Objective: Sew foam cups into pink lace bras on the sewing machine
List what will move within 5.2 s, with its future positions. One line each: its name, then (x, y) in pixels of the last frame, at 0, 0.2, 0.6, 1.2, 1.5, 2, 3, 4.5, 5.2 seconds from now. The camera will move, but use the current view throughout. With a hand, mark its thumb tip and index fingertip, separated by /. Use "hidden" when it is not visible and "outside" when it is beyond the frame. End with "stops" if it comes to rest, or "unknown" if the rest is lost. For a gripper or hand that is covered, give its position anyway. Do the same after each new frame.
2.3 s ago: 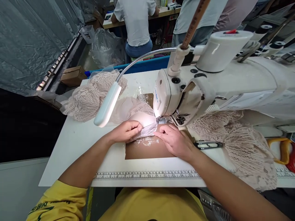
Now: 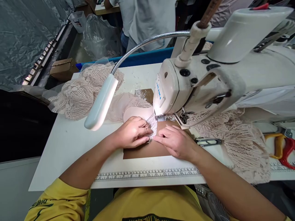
pink lace bra with foam cups: (131, 111) (131, 111) (131, 111) (131, 111) (131, 112) (131, 112) (130, 111) (131, 112) (128, 119)
left hand: (150, 139)/(153, 133) (149, 139)/(152, 136) (151, 134)/(147, 138) (150, 140)/(153, 138) (149, 140)/(152, 137) (149, 140)/(153, 138) (152, 130)/(156, 123) (148, 128)/(149, 121) (151, 134)/(148, 139)
right hand: (166, 140)/(154, 139) (161, 142)/(153, 139) (159, 144)/(154, 141) (159, 144)/(154, 142) (160, 144)/(154, 143) (164, 139)/(157, 139) (164, 139)/(159, 140) (167, 129)/(157, 124) (164, 131)/(155, 126)

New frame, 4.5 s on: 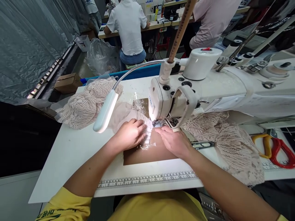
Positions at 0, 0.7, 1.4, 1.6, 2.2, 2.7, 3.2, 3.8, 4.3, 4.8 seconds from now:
pink lace bra with foam cups: (130, 119) (128, 126) (129, 125) (128, 125) (128, 124) (128, 124) (128, 123) (127, 120) (127, 118) (125, 128)
black and silver thread snips: (202, 145) (202, 145) (202, 145) (202, 145) (202, 145) (202, 145) (202, 145) (202, 145) (202, 145) (192, 149)
left hand: (146, 134)/(147, 127) (149, 139)/(146, 144) (152, 142)/(154, 141) (153, 143)/(156, 135) (153, 139)/(156, 131) (153, 139)/(154, 135) (152, 138)/(155, 129) (146, 133)/(153, 127) (145, 128)/(148, 122) (142, 143)/(147, 144)
right hand: (163, 134)/(155, 129) (161, 136)/(152, 131) (156, 142)/(159, 145) (157, 141)/(159, 145) (158, 140)/(158, 142) (162, 138)/(156, 135) (163, 140)/(156, 138) (161, 138)/(152, 133) (157, 137)/(151, 132) (194, 151)/(183, 143)

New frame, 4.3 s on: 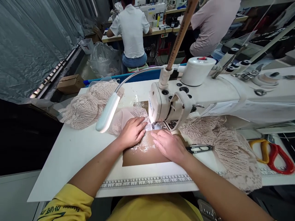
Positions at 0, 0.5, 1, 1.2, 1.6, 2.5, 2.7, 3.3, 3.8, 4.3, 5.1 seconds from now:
pink lace bra with foam cups: (127, 120) (125, 129) (133, 143) (133, 143) (133, 147) (133, 152) (134, 154) (139, 155) (133, 159) (138, 162) (138, 159)
black and silver thread snips: (200, 149) (190, 153) (192, 148) (194, 147) (168, 142) (158, 136) (156, 140) (161, 144) (157, 152) (155, 150) (150, 154)
left hand: (145, 131)/(148, 124) (141, 144)/(146, 146) (146, 142)/(146, 125) (148, 141)/(148, 131) (151, 144)/(150, 141) (153, 148)/(153, 148) (148, 152)/(150, 146) (137, 151)/(136, 144) (143, 150)/(139, 151) (151, 154)/(147, 158) (131, 130)/(130, 120)
right hand: (156, 139)/(151, 134) (192, 154)/(182, 146) (198, 150)/(186, 146) (198, 148)/(190, 145) (169, 146)/(160, 137) (152, 142)/(150, 138) (151, 147)/(149, 142) (153, 149)/(156, 150) (153, 156)/(155, 151) (152, 153)/(149, 149) (155, 158)/(146, 155)

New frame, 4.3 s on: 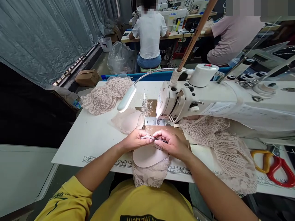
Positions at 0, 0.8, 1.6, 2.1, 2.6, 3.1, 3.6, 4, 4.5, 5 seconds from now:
pink lace bra with foam cups: (142, 146) (142, 146) (145, 151) (144, 153) (145, 153) (146, 154) (148, 154) stops
black and silver thread snips: (158, 139) (153, 143) (152, 133) (152, 132) (152, 134) (151, 135) (151, 132) stops
left hand: (154, 141)/(150, 145) (139, 121)/(139, 113) (142, 130)/(144, 126) (146, 135)/(144, 135) (146, 135)/(145, 137) (145, 137)/(146, 137) (138, 133)/(137, 132) (145, 134)/(144, 134) (147, 132)/(144, 135) (148, 134)/(143, 138)
right hand: (155, 141)/(153, 138) (156, 147)/(149, 143) (145, 133)/(148, 138) (148, 133)/(146, 131) (149, 136)/(146, 132) (146, 135)/(146, 130) (146, 132)/(144, 132) (148, 132)/(147, 130) (149, 133)/(147, 130) (149, 133)/(148, 133)

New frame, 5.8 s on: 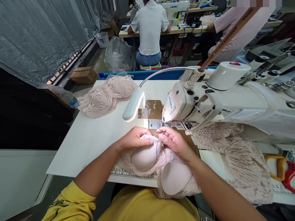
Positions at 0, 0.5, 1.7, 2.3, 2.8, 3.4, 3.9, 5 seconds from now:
black and silver thread snips: (162, 131) (158, 139) (165, 136) (163, 137) (163, 135) (163, 134) (164, 134) (197, 164)
left hand: (156, 142)/(149, 142) (155, 141)/(152, 145) (140, 131)/(138, 133) (153, 137)/(150, 140) (152, 138)/(150, 141) (153, 139)/(149, 143) (154, 138)/(152, 143) (153, 144)/(152, 143)
right hand: (159, 134)/(157, 134) (157, 140)/(154, 138) (158, 138)/(157, 141) (156, 139)/(155, 142) (158, 137)/(161, 143) (159, 137)/(161, 143) (158, 135)/(161, 142) (186, 167)/(189, 167)

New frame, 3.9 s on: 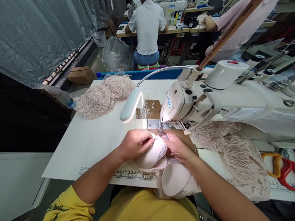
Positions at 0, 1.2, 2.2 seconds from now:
pink lace bra with foam cups: (162, 163) (162, 164) (96, 94)
black and silver thread snips: (163, 134) (196, 164) hidden
left hand: (152, 138)/(151, 143) (152, 144)/(151, 144) (100, 108)/(98, 99)
right hand: (156, 136)/(160, 142) (185, 167)/(188, 167) unknown

